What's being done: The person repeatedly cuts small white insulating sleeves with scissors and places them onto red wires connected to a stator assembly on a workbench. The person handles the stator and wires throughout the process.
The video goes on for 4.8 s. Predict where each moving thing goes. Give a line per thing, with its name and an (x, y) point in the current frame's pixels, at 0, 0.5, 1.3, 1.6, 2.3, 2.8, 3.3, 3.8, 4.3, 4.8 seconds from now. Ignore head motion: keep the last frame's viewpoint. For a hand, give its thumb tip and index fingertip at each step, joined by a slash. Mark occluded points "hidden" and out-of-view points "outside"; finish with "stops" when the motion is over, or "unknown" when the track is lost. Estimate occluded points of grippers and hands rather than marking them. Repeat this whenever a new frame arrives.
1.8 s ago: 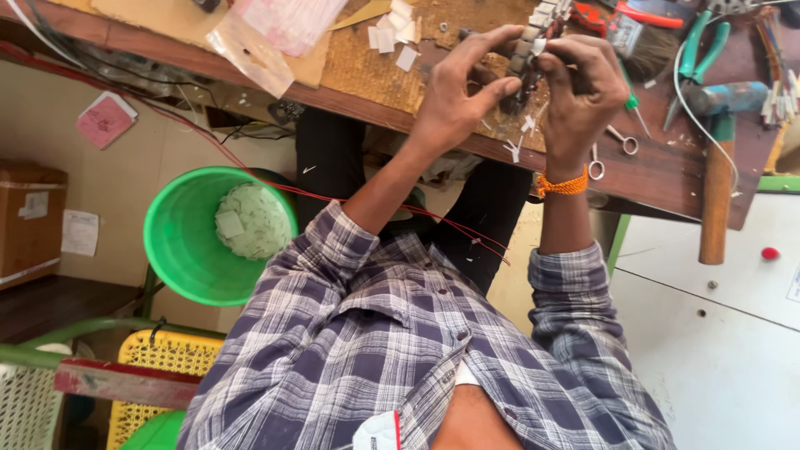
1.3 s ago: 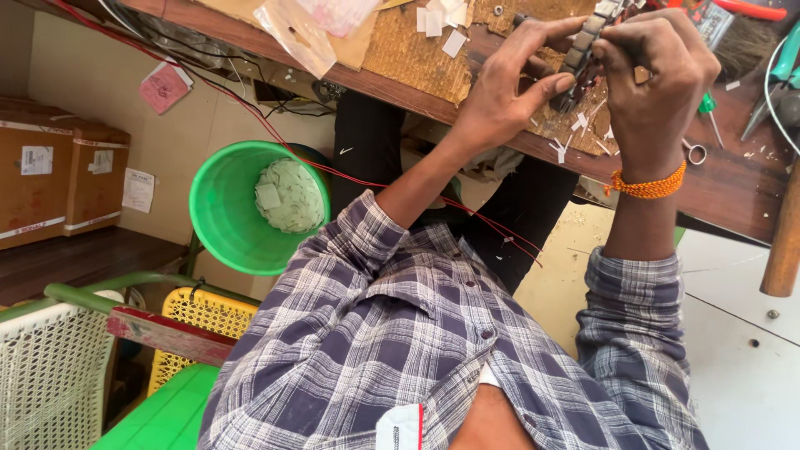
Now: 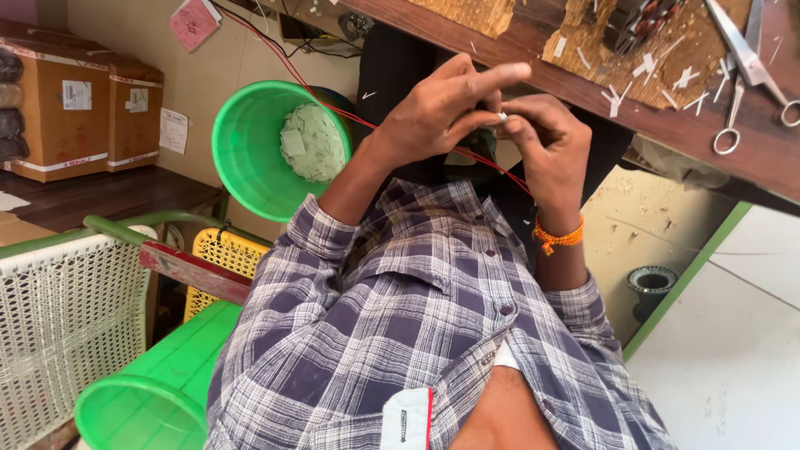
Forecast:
steel scissors: (750, 66) (750, 66) (746, 105) (721, 153) (533, 164) (524, 162) (499, 159) (486, 165) (606, 163) (592, 157)
small white insulating sleeve: (502, 116) (485, 145) (489, 140) (516, 127) (510, 120) (502, 115) (490, 115) (478, 125) (486, 113) (503, 166)
left hand: (499, 120)/(520, 70) (484, 142)/(484, 136) (489, 139)/(495, 126) (514, 127)/(519, 113) (504, 121)/(517, 116) (496, 115)/(511, 107) (485, 107)/(497, 107) (475, 114)/(482, 118) (490, 108)/(512, 97) (501, 170)/(529, 145)
right hand: (506, 117)/(505, 108) (480, 144)/(494, 140) (686, 185)/(751, 154) (640, 186)/(667, 162) (492, 244)/(461, 204) (483, 240)/(461, 200) (469, 228)/(466, 212) (469, 237)/(468, 218) (539, 211)/(524, 172) (506, 177)/(525, 153)

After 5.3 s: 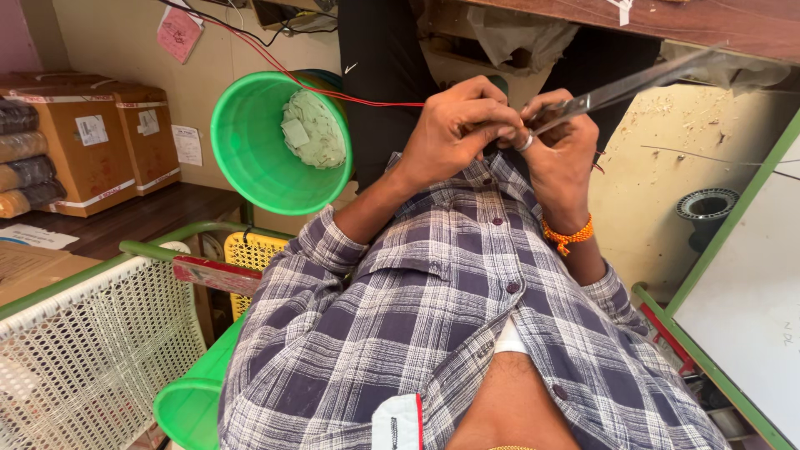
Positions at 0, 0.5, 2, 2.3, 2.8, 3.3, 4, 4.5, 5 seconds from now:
steel scissors: (585, 103) (482, 137) (475, 124) (473, 125) (476, 126) (479, 134) (703, 83) outside outside
small white insulating sleeve: (519, 129) (474, 85) (460, 84) (457, 84) (459, 89) (458, 98) (454, 72) (456, 79) (525, 69)
left hand: (505, 129)/(516, 124) (468, 94)/outside (460, 82)/(467, 84) (455, 81)/(467, 80) (446, 82)/(462, 76) (446, 90)/(457, 84) (449, 62)/(460, 55) (456, 68)/(462, 61) (516, 73)/(531, 39)
right hand: (505, 125)/(524, 115) (493, 227)/(447, 178) (492, 212)/(458, 169) (488, 211)/(463, 170) (490, 208)/(474, 180) (496, 206)/(487, 184) (638, 139)/(635, 109) (787, 54)/outside (532, 75)/(533, 40)

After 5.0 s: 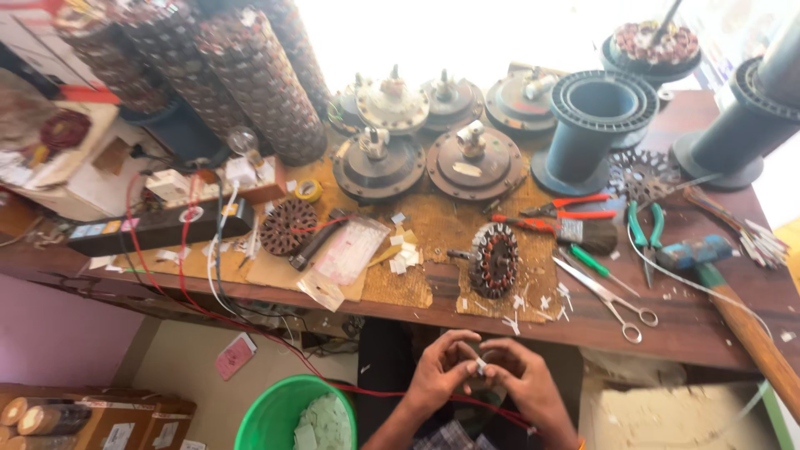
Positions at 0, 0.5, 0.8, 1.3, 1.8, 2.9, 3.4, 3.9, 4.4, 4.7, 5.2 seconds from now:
wound stator with shaft: (494, 260) (494, 260) (494, 260) (494, 260) (494, 260) (489, 253) (483, 253) (478, 257) (470, 256) (463, 258) (468, 278)
small white insulating sleeve: (480, 365) (482, 363) (475, 374) (469, 363) (486, 407) (499, 271) (502, 261) (504, 251) hidden hidden hidden
left hand: (473, 366)/(477, 345) (476, 367)/(475, 362) (472, 373)/(472, 369) (467, 367)/(466, 364) (482, 418)/(476, 400) (511, 284)/(482, 252) (496, 275)/(484, 239) (506, 278)/(485, 242) (504, 281)/(483, 245) (511, 282)/(486, 241) (417, 267)/(400, 255)
right hand: (487, 369)/(483, 348) (482, 367)/(484, 364) (477, 372)/(480, 371) (477, 366)/(479, 357) (487, 411)/(494, 406) (505, 272)/(509, 270) (492, 256)/(498, 257) (509, 255)/(513, 248) (501, 256)/(499, 249) (501, 255)/(501, 253) (557, 285)/(558, 285)

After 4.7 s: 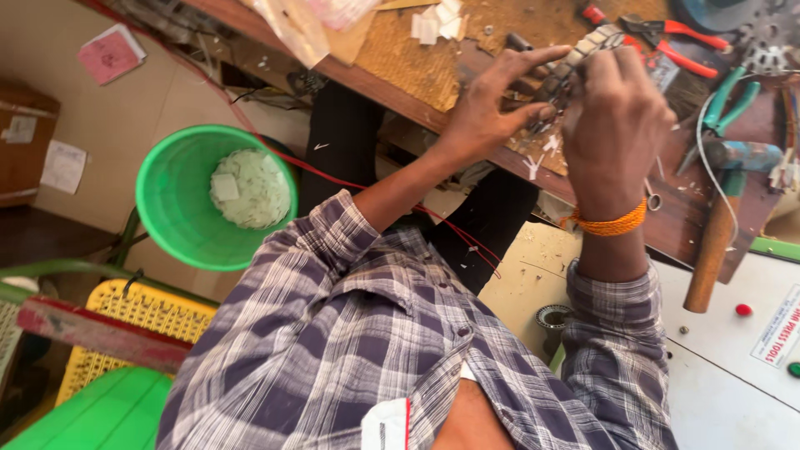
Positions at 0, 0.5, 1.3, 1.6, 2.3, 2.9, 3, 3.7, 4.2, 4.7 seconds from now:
steel scissors: (650, 194) (650, 194) (650, 194) (650, 194) (631, 196) (468, 222) (453, 230) (449, 217) (441, 206) (440, 208)
wound stator with shaft: (572, 72) (574, 113) (574, 113) (574, 113) (574, 113) hidden hidden hidden hidden hidden
small white insulating sleeve: hidden (428, 24) (454, 171) (450, 187) (429, 202) (454, 199) (454, 203) (436, 186) (428, 173) (428, 174)
left hand: (556, 116)/(567, 45) (432, 38)/(417, 7) (451, 167)/(451, 157) (446, 183)/(444, 174) (433, 199)/(435, 185) (450, 199)/(451, 187) (450, 202)/(451, 188) (434, 187)/(444, 182) (424, 176)/(435, 167) (425, 177)/(435, 170)
right hand: (583, 79)/(587, 77) (597, 137)/(595, 136) (456, 173)/(458, 163) (446, 183)/(457, 180) (617, 223)/(637, 213) (440, 287)/(433, 256) (433, 294)/(418, 259) (433, 292)/(401, 252) (430, 276)/(404, 248) (429, 278)/(402, 246)

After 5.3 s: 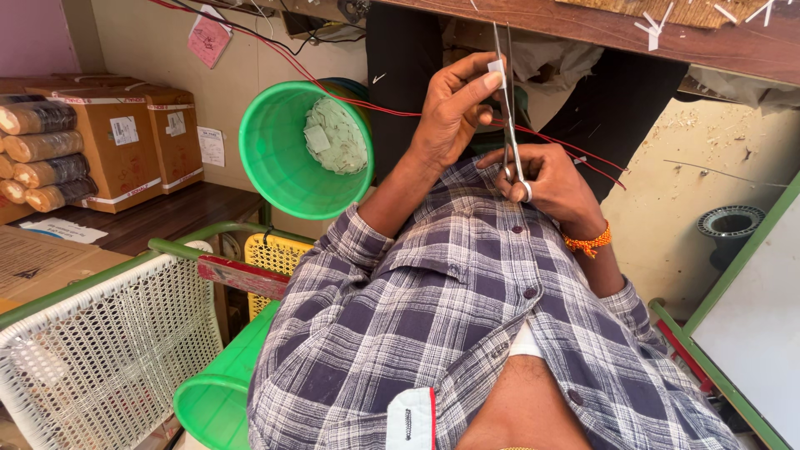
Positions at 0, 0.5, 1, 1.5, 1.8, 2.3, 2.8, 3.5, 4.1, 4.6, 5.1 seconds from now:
steel scissors: (509, 119) (505, 129) (500, 133) (501, 141) (506, 142) (665, 96) (578, 112) (621, 125) (510, 133) (506, 133) (502, 136)
small white insulating sleeve: (496, 72) (490, 86) (485, 97) (483, 107) (487, 107) (517, 122) (520, 151) (536, 139) (497, 96) (489, 93) (488, 94)
left hand: (492, 80)/(506, 61) (485, 90)/(500, 80) (478, 90)/(488, 87) (475, 101)/(484, 96) (480, 101)/(482, 93) (514, 132)/(528, 77) (519, 156)/(537, 126) (519, 140)/(528, 127) (493, 96)/(511, 70) (483, 91)/(498, 85) (482, 93)/(495, 85)
right hand: (503, 196)/(485, 171) (508, 209)/(494, 185) (506, 209)/(495, 186) (511, 216)/(503, 194) (515, 215)/(514, 200) (592, 154)/(589, 115) (533, 157)/(546, 135) (532, 138)/(549, 129) (528, 219)/(482, 179) (519, 219)/(486, 179) (515, 215)/(487, 179)

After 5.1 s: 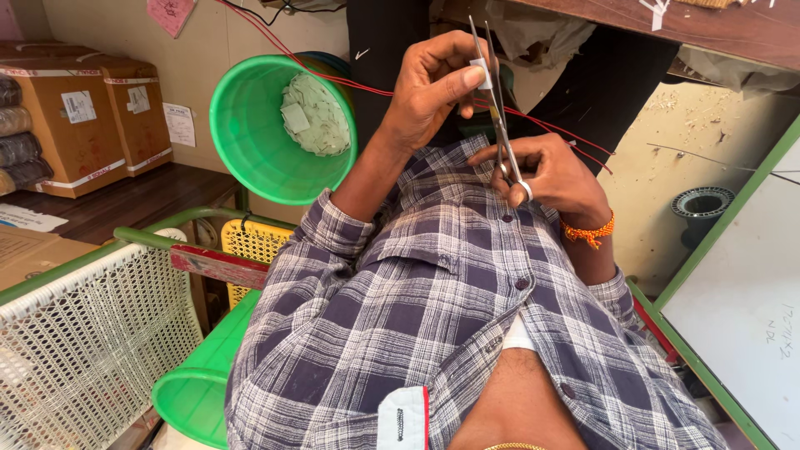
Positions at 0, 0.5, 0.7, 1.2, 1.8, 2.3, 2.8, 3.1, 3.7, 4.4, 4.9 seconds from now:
steel scissors: (499, 120) (495, 123) (494, 123) (499, 128) outside outside outside stops
small white insulating sleeve: (481, 74) (476, 82) (476, 85) (482, 96) (482, 83) (474, 76) (552, 80) (549, 84) (548, 65) (564, 106) (574, 113)
left hand: (476, 72)/(489, 64) (471, 81)/(484, 73) (465, 76)/(477, 71) (472, 86)/(479, 81) (484, 70)/(487, 63) (476, 70)/(486, 46) (547, 85)/(560, 54) (545, 88)/(544, 77) (540, 70)/(531, 73) (561, 130)/(556, 113) (584, 134)/(552, 129)
right hand: (507, 202)/(478, 164) (501, 204)/(488, 176) (503, 206)/(492, 177) (511, 207)/(507, 183) (749, 72)/outside (755, 19)/outside (552, 92)/(560, 74) (551, 94)/(552, 89) (557, 74)/(564, 61) (559, 94)/(569, 86) (575, 112)/(578, 108)

